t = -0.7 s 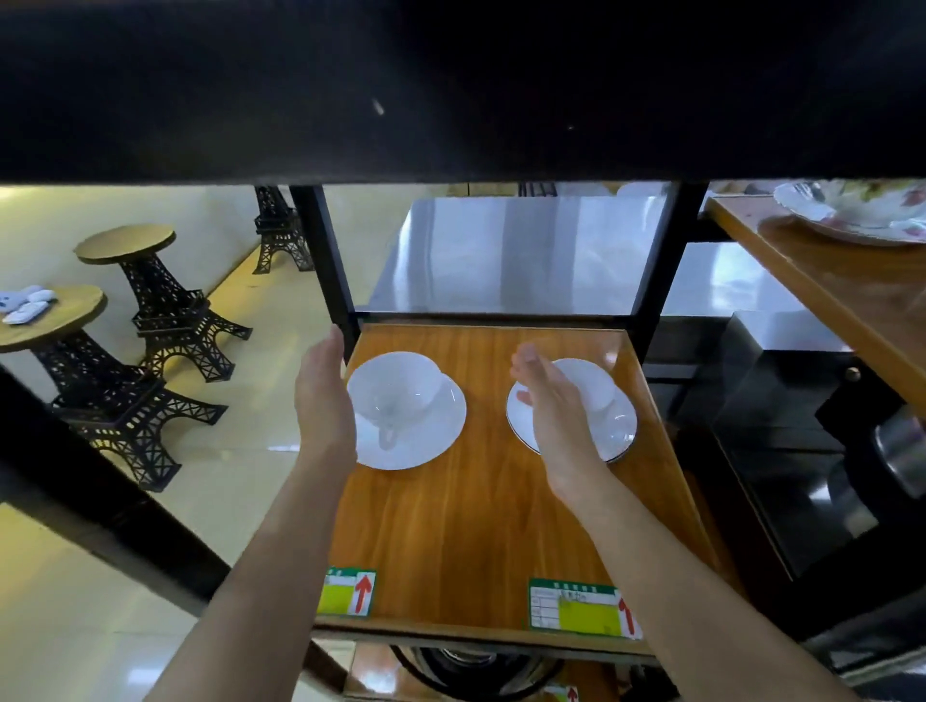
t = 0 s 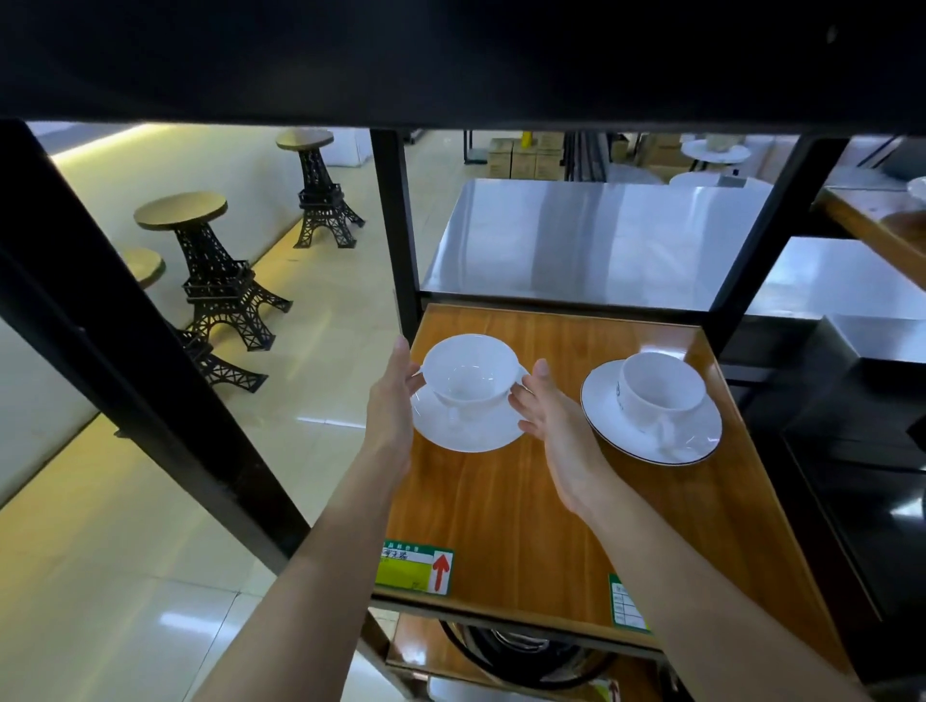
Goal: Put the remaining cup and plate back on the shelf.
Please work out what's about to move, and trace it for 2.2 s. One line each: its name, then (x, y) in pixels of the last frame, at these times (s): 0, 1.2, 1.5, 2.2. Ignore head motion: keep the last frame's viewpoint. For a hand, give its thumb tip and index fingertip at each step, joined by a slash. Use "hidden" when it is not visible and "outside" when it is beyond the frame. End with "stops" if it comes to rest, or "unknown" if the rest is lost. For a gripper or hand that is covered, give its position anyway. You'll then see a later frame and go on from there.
left hand: (404, 339)/(420, 356) (409, 377)/(428, 391) (412, 390)/(420, 383) (417, 381)/(422, 385)
right hand: (533, 364)/(509, 365) (531, 409)/(545, 400) (519, 419)/(523, 423) (529, 412)/(537, 413)

